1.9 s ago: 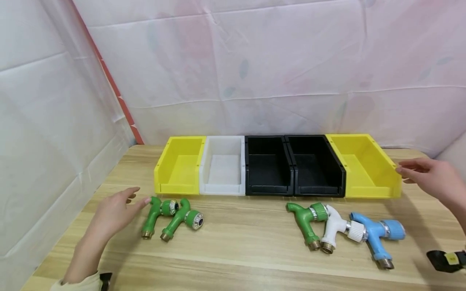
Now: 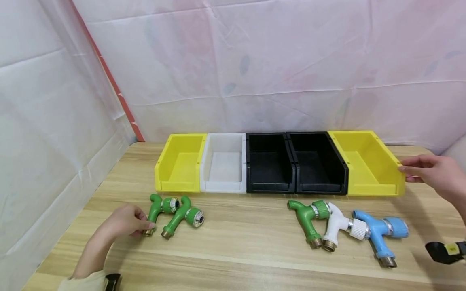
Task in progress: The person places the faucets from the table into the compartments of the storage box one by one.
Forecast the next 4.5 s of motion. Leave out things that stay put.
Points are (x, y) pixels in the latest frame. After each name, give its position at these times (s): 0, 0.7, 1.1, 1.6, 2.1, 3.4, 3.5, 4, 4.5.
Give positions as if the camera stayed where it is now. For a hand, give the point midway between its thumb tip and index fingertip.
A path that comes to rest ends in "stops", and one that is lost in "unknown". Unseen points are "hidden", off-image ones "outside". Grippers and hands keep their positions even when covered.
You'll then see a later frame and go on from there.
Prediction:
green plastic faucet: (159, 206) (159, 207) (156, 209) (158, 197) (164, 180) (175, 160) (177, 159) (181, 156) (182, 158)
left hand: (153, 231) (152, 231) (147, 233) (149, 222) (158, 205) (175, 180) (176, 179) (182, 175) (182, 174)

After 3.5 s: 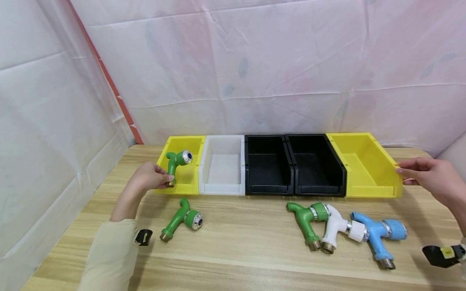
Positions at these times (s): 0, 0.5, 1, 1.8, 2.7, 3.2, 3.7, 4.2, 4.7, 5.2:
green plastic faucet: (175, 161) (180, 158) (181, 160) (183, 167) stops
left hand: (175, 181) (181, 177) (181, 176) (178, 175) (180, 180) (180, 189) (177, 200) (174, 213) (174, 225) (174, 232)

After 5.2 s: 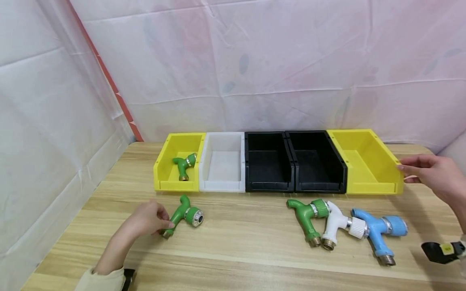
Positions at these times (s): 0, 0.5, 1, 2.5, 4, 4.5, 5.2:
green plastic faucet: (183, 211) (183, 212) (183, 212) (182, 208) (194, 177) (200, 169) (211, 162)
left hand: (174, 229) (174, 233) (174, 234) (173, 231) (188, 201) (196, 194) (210, 183)

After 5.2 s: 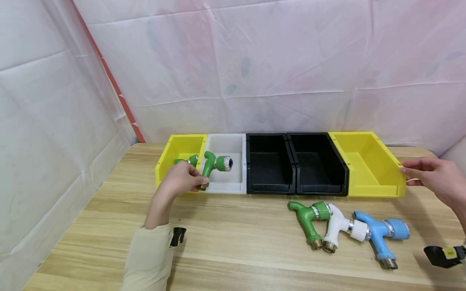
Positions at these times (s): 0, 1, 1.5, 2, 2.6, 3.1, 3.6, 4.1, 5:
green plastic faucet: (213, 163) (222, 155) (223, 156) (223, 157) (223, 164) stops
left hand: (211, 184) (224, 175) (226, 176) (227, 176) (227, 176) (227, 175) (225, 171) (210, 168) (173, 169)

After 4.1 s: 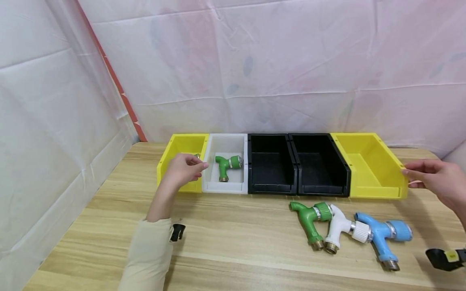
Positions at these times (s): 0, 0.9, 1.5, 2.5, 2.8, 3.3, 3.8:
left hand: (212, 168) (175, 168) (158, 170) (163, 173) stops

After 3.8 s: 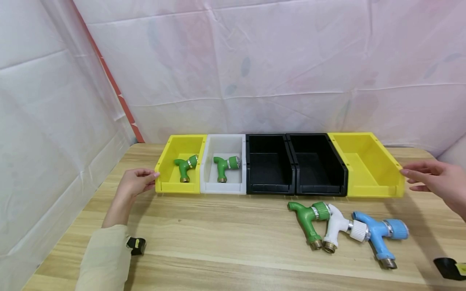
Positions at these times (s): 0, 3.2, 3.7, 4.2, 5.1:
blue plastic faucet: (379, 230) hidden hidden hidden (336, 183)

